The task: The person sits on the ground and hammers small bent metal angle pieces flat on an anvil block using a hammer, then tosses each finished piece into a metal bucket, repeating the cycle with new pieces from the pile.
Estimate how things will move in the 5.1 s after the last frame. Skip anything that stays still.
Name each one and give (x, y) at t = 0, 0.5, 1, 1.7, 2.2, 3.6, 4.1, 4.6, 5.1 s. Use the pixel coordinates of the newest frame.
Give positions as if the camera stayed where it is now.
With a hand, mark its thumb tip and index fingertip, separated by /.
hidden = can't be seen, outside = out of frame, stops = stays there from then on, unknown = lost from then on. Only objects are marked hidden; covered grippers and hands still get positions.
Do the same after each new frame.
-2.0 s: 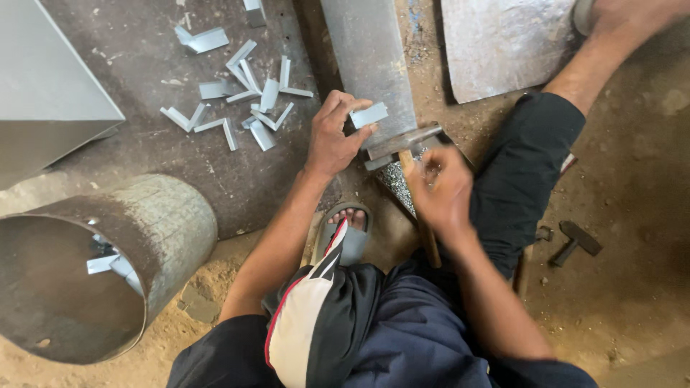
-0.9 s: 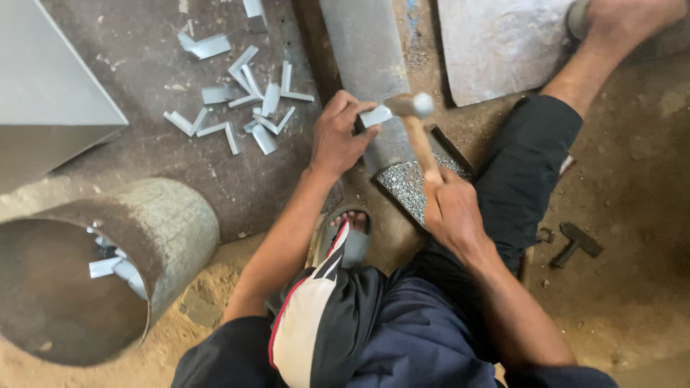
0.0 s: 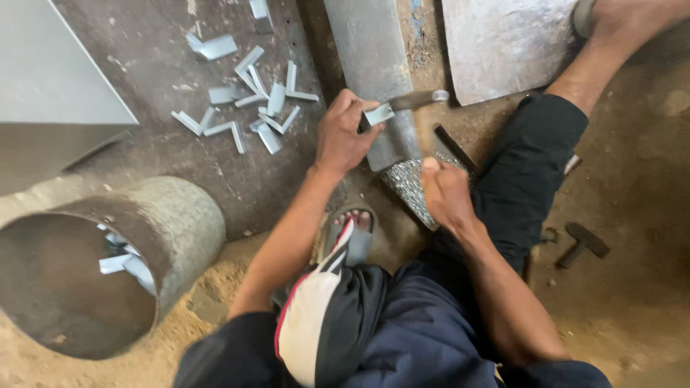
wooden-handled hammer: (425, 138) (417, 190) (417, 190) (417, 190) (417, 190) (417, 190) (417, 190) (413, 182) (438, 162)
small bent metal angle piece: (377, 114) (174, 172) hidden hidden hidden hidden hidden hidden hidden
small bent metal angle piece: (230, 129) (230, 129) (230, 129) (260, 125) (355, 123) (383, 196) (380, 152) (370, 118) (375, 119)
left hand: (381, 126)/(377, 105) (195, 181)/(133, 151) (181, 187)/(155, 180) (267, 141)/(262, 131) (349, 131)/(365, 98) (389, 210)/(420, 183) (387, 173)/(381, 143) (368, 131)/(363, 110) (374, 133)/(371, 111)
right hand: (428, 169)/(427, 185) (426, 186)/(423, 191) (413, 192)/(411, 187) (424, 180)/(422, 178) (459, 194)/(463, 186) (401, 183)/(390, 184) (392, 164)/(391, 146) (407, 195)/(424, 178) (445, 190)/(439, 212)

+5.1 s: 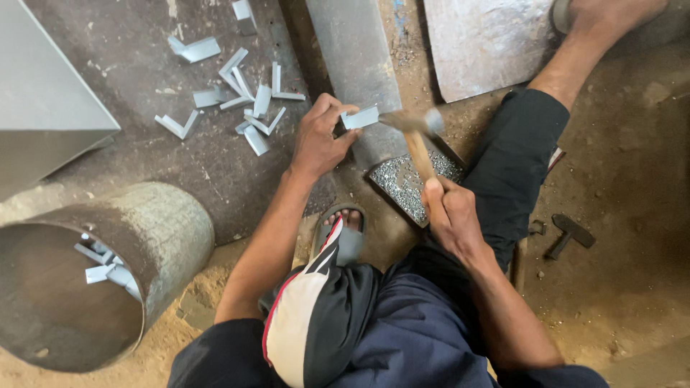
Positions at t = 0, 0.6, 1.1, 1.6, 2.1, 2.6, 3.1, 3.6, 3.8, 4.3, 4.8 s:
wooden-handled hammer: (422, 158) (409, 148) (417, 150) (431, 144) (408, 190) (408, 190) (408, 190) (408, 190) (405, 185) (419, 151) (412, 145)
small bent metal angle piece: (359, 117) (361, 118) (361, 117) (361, 118) (310, 143) (329, 152) (348, 110) (351, 118) (353, 117) stops
left hand: (358, 131)/(354, 109) (358, 131)/(357, 110) (357, 130)/(355, 110) (358, 131)/(355, 112) (320, 156)/(312, 142) (333, 179)/(338, 166) (352, 120)/(343, 95) (350, 129)/(345, 107) (353, 129)/(348, 108) (358, 130)/(354, 105) (362, 130)/(355, 106)
right hand: (430, 185)/(425, 208) (416, 175)/(419, 192) (432, 177)/(414, 204) (427, 169)/(416, 198) (415, 184)/(415, 180) (415, 171)/(417, 173) (415, 150)/(415, 147) (398, 133)/(404, 130) (397, 197)/(411, 191) (426, 177)/(423, 204) (418, 170)/(421, 190)

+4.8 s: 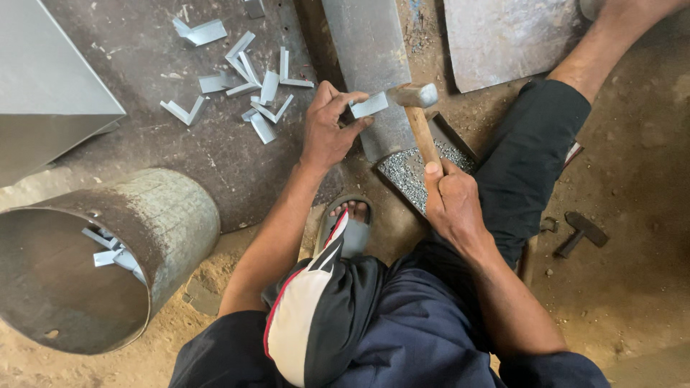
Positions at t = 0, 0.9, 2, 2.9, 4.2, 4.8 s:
wooden-handled hammer: (424, 137) (419, 131) (413, 179) (413, 179) (413, 179) (411, 173)
small bent metal angle piece: (368, 106) (371, 106) (113, 188) hidden hidden hidden
small bent metal angle piece: (184, 113) (184, 113) (184, 113) (182, 112) (364, 104) (369, 107)
left hand: (371, 120)/(365, 94) (369, 119)/(366, 96) (143, 199)/(58, 174) (175, 95)/(146, 89) (362, 119)/(363, 89) (370, 119)/(368, 96)
right hand: (429, 164)/(431, 184) (424, 164)/(424, 191) (422, 174)/(423, 175) (421, 172)/(425, 174) (404, 115)/(403, 112) (403, 183)/(420, 170)

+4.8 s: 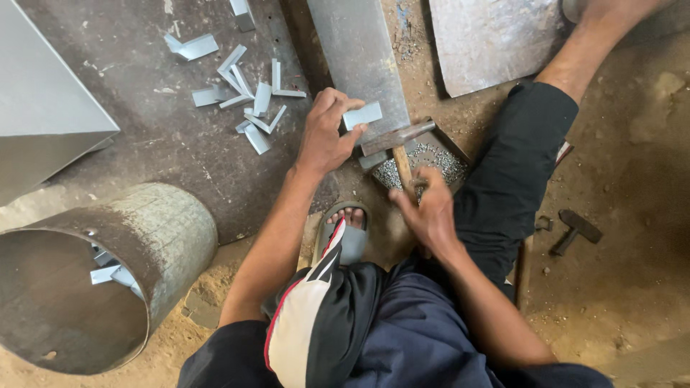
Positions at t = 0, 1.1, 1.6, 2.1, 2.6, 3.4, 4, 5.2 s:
wooden-handled hammer: (405, 178) (422, 150) (434, 140) (435, 152) (408, 176) (408, 176) (408, 176) (408, 140)
small bent metal angle piece: (362, 115) (367, 114) (366, 113) (359, 113) (300, 175) (353, 112) (358, 117) (362, 114)
left hand: (363, 127)/(360, 105) (366, 126)/(364, 104) (365, 126)/(362, 105) (359, 122)/(352, 106) (311, 206)/(305, 177) (359, 121)/(354, 99) (361, 127)/(355, 104) (365, 123)/(360, 103)
right hand: (398, 188)/(415, 175) (427, 179)/(425, 190) (449, 184)/(431, 198) (440, 171)/(426, 204) (413, 184)/(409, 176) (432, 169)/(432, 163) (404, 123)/(412, 120) (419, 178)/(424, 191)

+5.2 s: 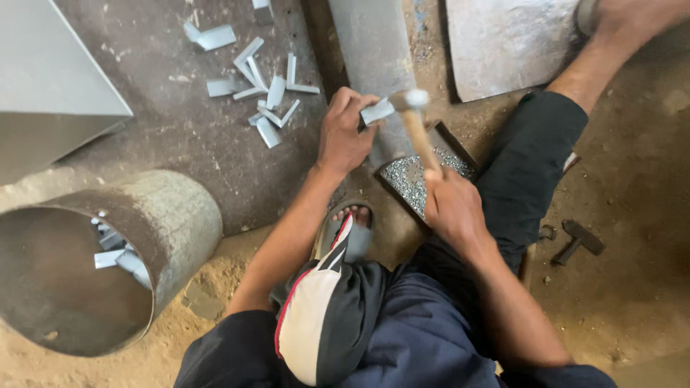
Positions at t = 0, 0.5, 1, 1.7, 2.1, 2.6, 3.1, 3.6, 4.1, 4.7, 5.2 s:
wooden-handled hammer: (422, 140) (490, 180) (430, 169) (417, 192) (417, 192) (417, 192) (417, 192) (417, 192) (438, 179) (425, 157) (480, 206)
small bent metal angle piece: (376, 112) (379, 111) (357, 110) (45, 273) hidden hidden hidden hidden hidden hidden hidden
small bent metal angle piece: (266, 130) (266, 130) (266, 130) (266, 130) (266, 130) (305, 137) (369, 118) (371, 123) (375, 124) stops
left hand: (379, 121)/(375, 100) (379, 122)/(376, 102) (367, 120)/(348, 82) (41, 261)/outside (265, 119)/(224, 91) (304, 120)/(294, 110) (372, 135)/(371, 108) (374, 134)/(374, 111) (378, 137)/(379, 113) stops
right hand: (431, 178)/(434, 193) (454, 205)/(440, 213) (434, 193)/(428, 224) (413, 193)/(409, 185) (419, 182)/(421, 180) (447, 190)/(445, 185) (406, 130)/(403, 126) (426, 141)/(433, 133) (441, 205)/(435, 220) (433, 190)/(432, 200) (451, 220)/(438, 216)

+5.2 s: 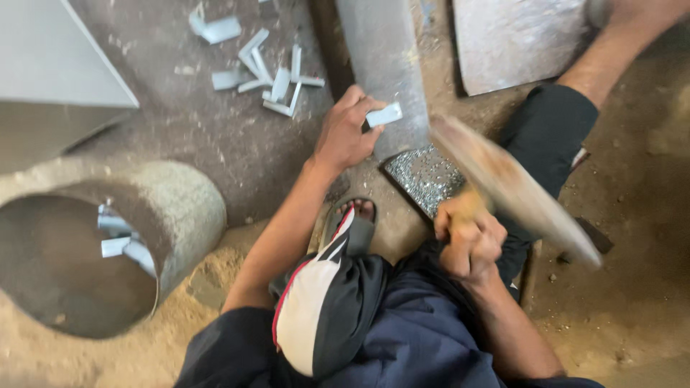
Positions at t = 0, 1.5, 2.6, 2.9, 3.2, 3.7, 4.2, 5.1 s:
wooden-handled hammer: (483, 197) (425, 187) (425, 187) (425, 187) (424, 178) (440, 149) (438, 148) (441, 136)
small bent metal angle piece: (383, 115) (374, 104) (373, 115) (378, 115) stops
left hand: (380, 127)/(382, 107) (386, 115)/(368, 89) (376, 128)/(370, 105) (380, 128)/(376, 106) stops
right hand: (453, 212)/(440, 207) (418, 168)/(417, 153) (409, 111)/(406, 108) (424, 121)/(433, 113) (415, 209)/(429, 208) (445, 174)/(442, 196) (440, 175)/(439, 185) (440, 164)/(432, 186)

